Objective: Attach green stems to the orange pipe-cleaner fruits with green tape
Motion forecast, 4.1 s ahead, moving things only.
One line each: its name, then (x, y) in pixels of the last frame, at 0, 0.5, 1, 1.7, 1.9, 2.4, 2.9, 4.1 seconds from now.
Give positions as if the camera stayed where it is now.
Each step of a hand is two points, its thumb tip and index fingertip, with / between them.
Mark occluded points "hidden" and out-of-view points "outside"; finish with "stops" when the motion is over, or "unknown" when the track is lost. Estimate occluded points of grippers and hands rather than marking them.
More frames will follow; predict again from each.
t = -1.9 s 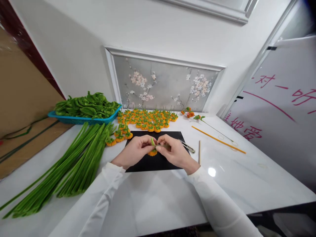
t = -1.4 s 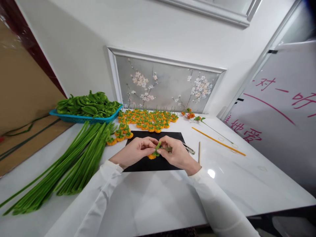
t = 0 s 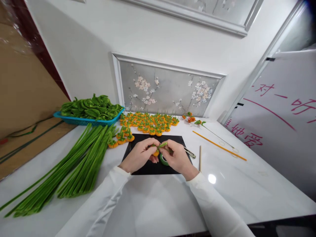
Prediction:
left hand: (158, 148)/(162, 150) (162, 150)/(163, 147) (159, 151)/(162, 150) (163, 152)/(157, 153) (163, 152)/(159, 153) (160, 148)/(155, 153) (158, 147)/(157, 152) (159, 152)/(157, 158)
right hand: (162, 149)/(161, 151) (163, 149)/(161, 149) (162, 149)/(161, 143) (165, 154)/(161, 145) (165, 152)/(162, 146) (164, 149)/(161, 145) (164, 149)/(160, 146) (158, 150)/(161, 155)

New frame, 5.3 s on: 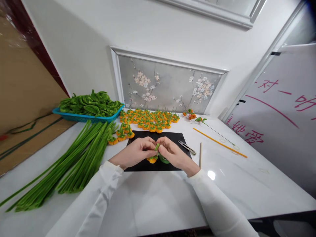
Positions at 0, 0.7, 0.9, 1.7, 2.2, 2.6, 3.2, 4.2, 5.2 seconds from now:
orange pipe-cleaner fruit with green stem: (153, 159) (154, 157) (155, 155) (154, 149) (155, 142) (154, 145) (151, 147) (153, 155) (156, 154)
left hand: (160, 152)/(155, 159) (159, 149)/(158, 156) (159, 145)/(161, 144) (156, 135)/(162, 139) (162, 145)/(161, 141) (163, 147)/(162, 143) (158, 148)/(159, 150) (160, 151)/(155, 156) (158, 148)/(160, 154)
right hand: (159, 146)/(157, 146) (157, 152)/(157, 148) (159, 148)/(158, 149) (163, 145)/(159, 148) (165, 142)/(164, 146) (163, 144)/(162, 148) (161, 147)/(158, 149) (162, 147)/(158, 150) (160, 145)/(159, 149)

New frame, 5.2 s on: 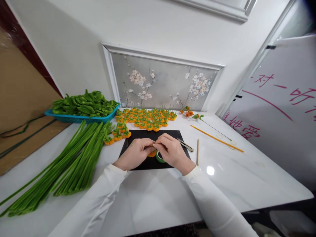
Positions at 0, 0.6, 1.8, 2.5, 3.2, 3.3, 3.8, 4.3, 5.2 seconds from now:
orange pipe-cleaner fruit with green stem: (152, 153) (151, 156) (151, 156) (149, 150) (150, 155) (149, 150) (149, 158) (150, 144) (149, 157)
left hand: (154, 147)/(157, 153) (157, 149)/(156, 156) (158, 148)/(154, 155) (159, 151)/(160, 142) (156, 155)/(160, 139) (156, 154)/(160, 139) (155, 152)/(159, 138) (158, 149)/(158, 139) (155, 151)/(160, 135)

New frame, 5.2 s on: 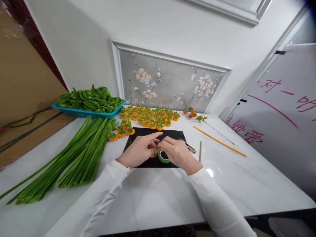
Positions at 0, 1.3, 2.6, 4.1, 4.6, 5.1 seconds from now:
orange pipe-cleaner fruit with green stem: (153, 155) (154, 145) (151, 140) (151, 160) stops
left hand: (159, 149)/(164, 133) (163, 147)/(165, 136) (162, 141)/(162, 137) (161, 155)/(163, 147) (160, 153)/(164, 144) (160, 154)/(164, 141)
right hand: (162, 146)/(158, 149) (166, 140)/(162, 145) (164, 142)/(164, 136) (163, 148)/(157, 152) (162, 147)/(158, 151) (163, 149)/(157, 154)

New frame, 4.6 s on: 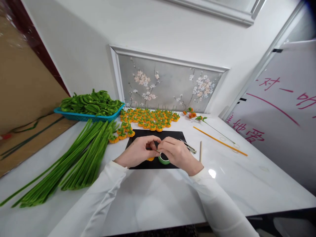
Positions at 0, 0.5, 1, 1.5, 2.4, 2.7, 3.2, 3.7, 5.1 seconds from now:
orange pipe-cleaner fruit with green stem: (151, 159) (150, 160) (147, 159) (149, 161) (149, 161) (149, 161) (147, 160) (147, 161) (148, 165)
right hand: (161, 148)/(158, 152) (162, 150)/(157, 156) (160, 150)/(157, 155) (161, 149)/(158, 154) (161, 149)/(158, 154) (161, 148)/(159, 155) (161, 149)/(158, 154) (161, 149)/(159, 155) (160, 150)/(163, 157)

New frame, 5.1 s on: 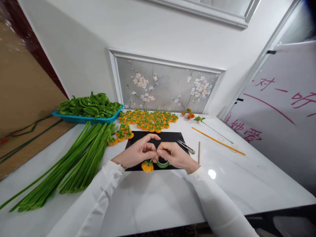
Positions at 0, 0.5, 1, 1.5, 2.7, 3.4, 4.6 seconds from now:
orange pipe-cleaner fruit with green stem: (147, 166) (149, 165) (151, 160) (147, 158) (148, 159) (147, 154) (151, 162)
small metal snips: (187, 147) (187, 147) (182, 143) (160, 145) (162, 156) (171, 143) hidden
left hand: (158, 154)/(160, 141) (161, 155)/(158, 153) (159, 144)/(156, 148) (153, 144)/(152, 145) (157, 145)/(155, 147) (157, 142)/(156, 142) (162, 151)/(163, 139)
right hand: (158, 151)/(162, 158) (158, 151)/(161, 157) (182, 141)/(184, 139) (159, 145)/(160, 151) (156, 144)/(157, 155) (173, 144)/(171, 141) (162, 146)/(163, 149)

